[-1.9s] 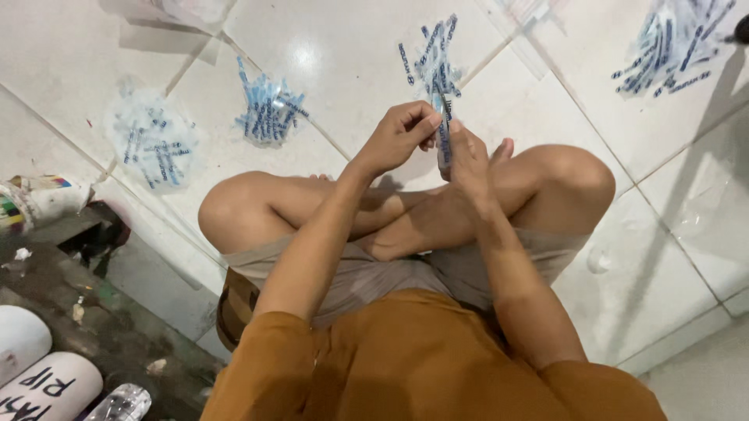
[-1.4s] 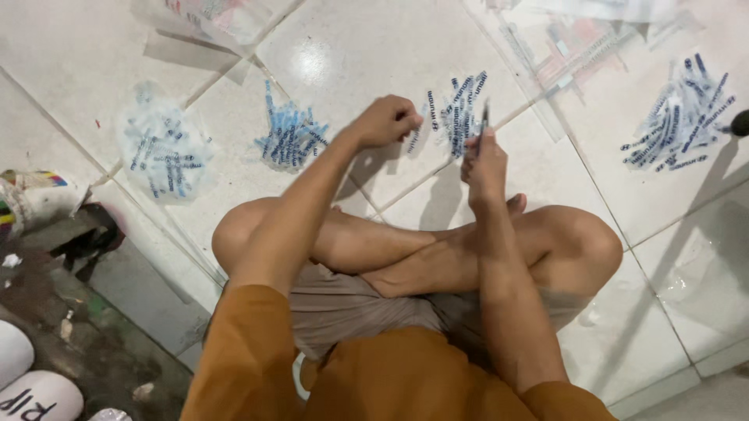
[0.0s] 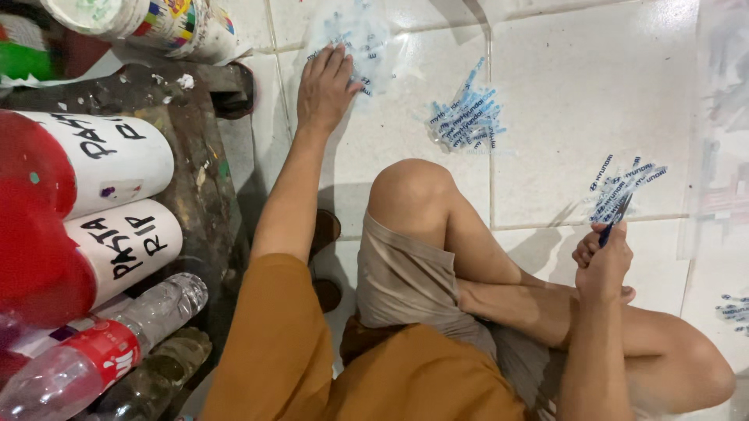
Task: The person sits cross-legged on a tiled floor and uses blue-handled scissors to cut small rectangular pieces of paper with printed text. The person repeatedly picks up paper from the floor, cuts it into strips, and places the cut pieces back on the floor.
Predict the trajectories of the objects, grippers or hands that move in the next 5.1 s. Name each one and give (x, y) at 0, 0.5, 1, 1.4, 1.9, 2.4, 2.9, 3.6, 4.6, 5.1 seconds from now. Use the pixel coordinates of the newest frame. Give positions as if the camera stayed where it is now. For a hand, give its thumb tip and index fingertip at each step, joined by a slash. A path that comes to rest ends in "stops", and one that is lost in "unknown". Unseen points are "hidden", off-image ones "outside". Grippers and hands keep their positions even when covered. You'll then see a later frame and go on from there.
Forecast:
blue-handled scissors: (613, 221) (600, 243) (746, 343) outside outside outside outside outside outside outside
translucent Hyundai printed sheet: hidden (362, 77) (673, 316) outside outside outside outside outside outside outside
left hand: (359, 84)/(349, 57) (332, 78)/(346, 74) (617, 316)/(633, 318) outside outside outside outside outside outside outside
right hand: (623, 223)/(597, 230) (620, 239)/(593, 225) (705, 330)/(688, 330) outside outside/(660, 415) outside/(663, 405) outside/(661, 413) outside outside outside

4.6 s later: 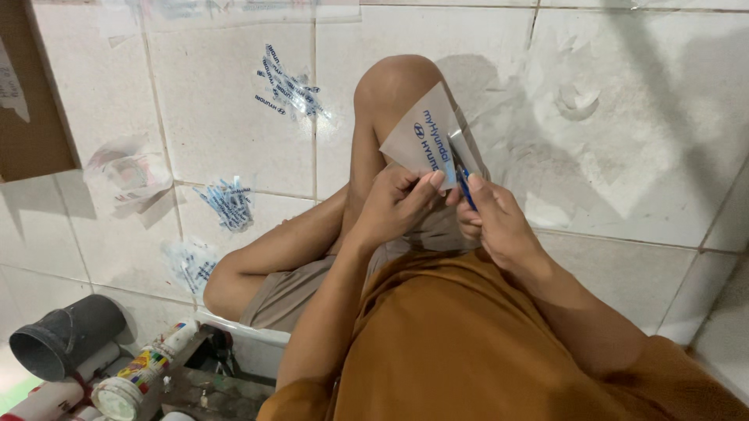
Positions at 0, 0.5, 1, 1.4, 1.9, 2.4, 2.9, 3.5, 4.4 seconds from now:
blue-handled scissors: (462, 174) (463, 192) (466, 181) (468, 183) (489, 167) (515, 141) (473, 130) (443, 193) (436, 182)
translucent Hyundai printed sheet: (428, 138) (424, 140) (436, 151) (440, 153) (464, 164) (466, 199) (396, 164) (380, 162) (390, 167)
left hand: (442, 174)/(433, 204) (434, 170)/(423, 208) (443, 183)/(439, 210) (446, 186)/(447, 207) (466, 198)/(463, 218) (448, 230)/(443, 245) (414, 212)/(424, 205) (416, 155)/(418, 162) (420, 170)/(422, 165)
right hand: (476, 174)/(451, 200) (477, 189)/(450, 213) (478, 178)/(449, 204) (480, 181)/(455, 207) (500, 170)/(482, 202) (528, 141)/(493, 154) (443, 148)/(446, 155) (449, 193)/(428, 209) (446, 183)/(425, 206)

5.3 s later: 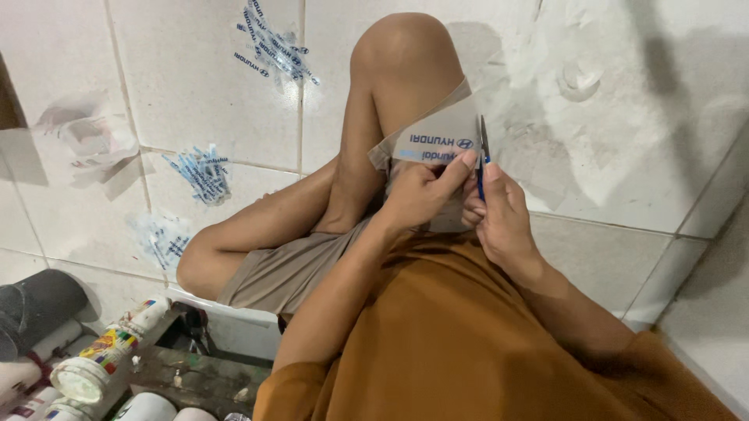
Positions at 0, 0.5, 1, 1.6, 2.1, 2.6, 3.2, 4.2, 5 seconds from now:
blue-handled scissors: (483, 158) (510, 167) (502, 164) (464, 175) (463, 179) (492, 172) (512, 172) (260, 185) (294, 206)
translucent Hyundai printed sheet: (441, 139) (455, 151) (434, 133) (425, 134) (437, 149) (474, 166) (413, 191) (239, 202) (224, 197)
left hand: (483, 147)/(462, 184) (474, 184)/(463, 203) (453, 165)/(447, 196) (445, 173)/(435, 199) (450, 193)/(446, 208) (482, 210)/(478, 222) (433, 223)/(426, 239) (249, 224)/(256, 222) (242, 216)/(255, 219)
right hand: (495, 161)/(471, 194) (523, 167)/(489, 185) (519, 163)/(476, 175) (480, 178)/(456, 205) (478, 176)/(456, 205) (502, 167)/(486, 202) (494, 182)/(484, 178) (260, 206)/(268, 204) (300, 204)/(309, 227)

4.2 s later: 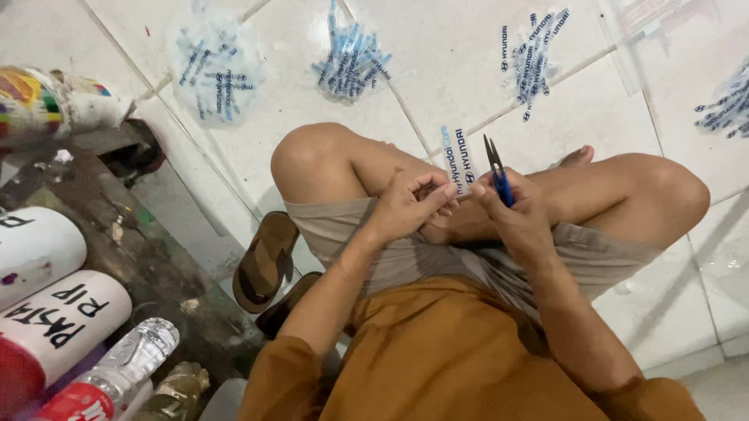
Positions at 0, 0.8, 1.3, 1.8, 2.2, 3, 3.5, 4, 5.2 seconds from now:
blue-handled scissors: (497, 172) (497, 212) (504, 213) (505, 207) (509, 202) (507, 204) (512, 197) (523, 151) (545, 83)
translucent Hyundai printed sheet: (456, 160) (479, 154) (497, 167) (499, 175) (503, 183) (507, 187) (509, 197) (521, 168) (324, 60)
left hand: (455, 189)/(457, 192) (477, 186)/(478, 198) (493, 194)/(490, 208) (495, 202)/(490, 218) (495, 213)/(490, 221) (499, 184)/(491, 196) (501, 193)/(493, 205) (517, 161)/(511, 173) (320, 38)/(323, 47)
right hand: (471, 183)/(475, 187) (515, 221)/(482, 236) (523, 220)/(488, 237) (523, 217)/(491, 238) (526, 211)/(496, 233) (525, 212)/(495, 233) (528, 207)/(504, 237) (542, 160)/(516, 190) (557, 79)/(527, 93)

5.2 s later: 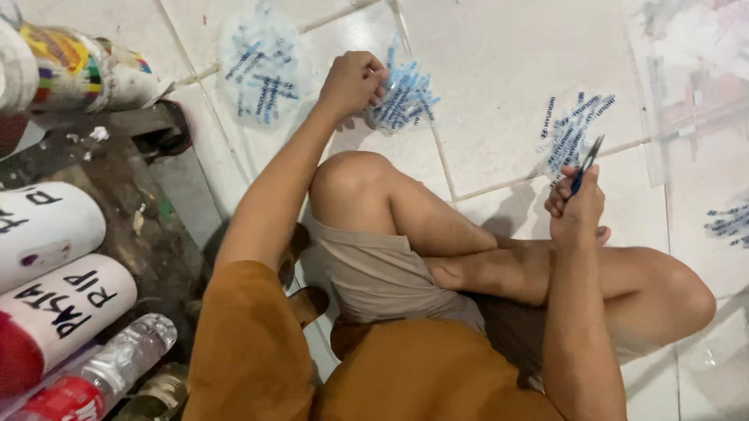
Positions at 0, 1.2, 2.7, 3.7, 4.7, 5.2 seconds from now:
blue-handled scissors: (585, 166) (513, 198) (654, 347) (654, 376) outside (698, 420)
translucent Hyundai printed sheet: (267, 97) (326, 129) (646, 309) (643, 353) outside (668, 398)
left hand: (382, 73)/(383, 82) (309, 129)/(292, 106) (662, 340)/(662, 334) (651, 381)/(642, 384) outside outside
right hand: (597, 165)/(565, 170) (516, 199)/(486, 196) (668, 362)/(620, 353) (671, 394)/(620, 378) outside (690, 418)/(675, 409)

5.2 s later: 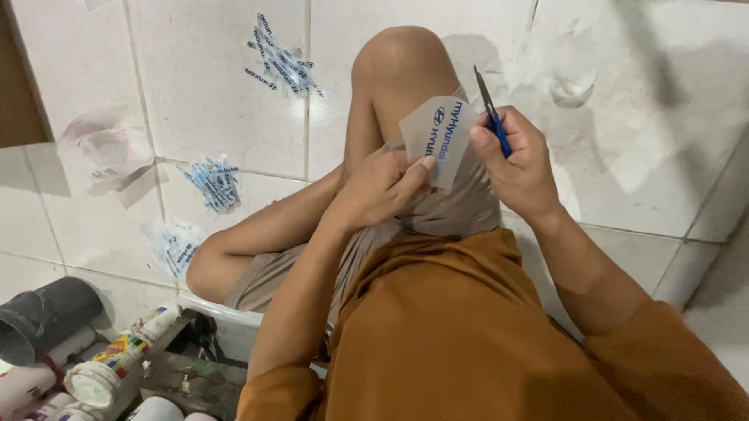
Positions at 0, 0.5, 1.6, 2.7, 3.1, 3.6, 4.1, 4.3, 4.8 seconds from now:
blue-handled scissors: (493, 113) (442, 171) (455, 154) (490, 130) (537, 94) (502, 94) (460, 171) (445, 166) (452, 156)
translucent Hyundai printed sheet: (441, 138) (379, 107) (422, 121) (466, 129) (497, 176) (432, 120) (398, 105) (406, 112) (415, 114)
left hand: (433, 157)/(411, 196) (390, 129)/(414, 159) (432, 139)/(436, 180) (472, 154)/(466, 200) (484, 202)/(448, 230) (451, 175)/(449, 153) (411, 130)/(420, 159) (419, 138)/(424, 168) (430, 141)/(429, 176)
right hand: (474, 126)/(475, 129) (453, 171)/(428, 188) (470, 161)/(448, 186) (498, 138)/(473, 173) (557, 122)/(534, 147) (471, 110)/(472, 118) (472, 166)/(443, 188) (458, 162)/(433, 189) (465, 157)/(443, 188)

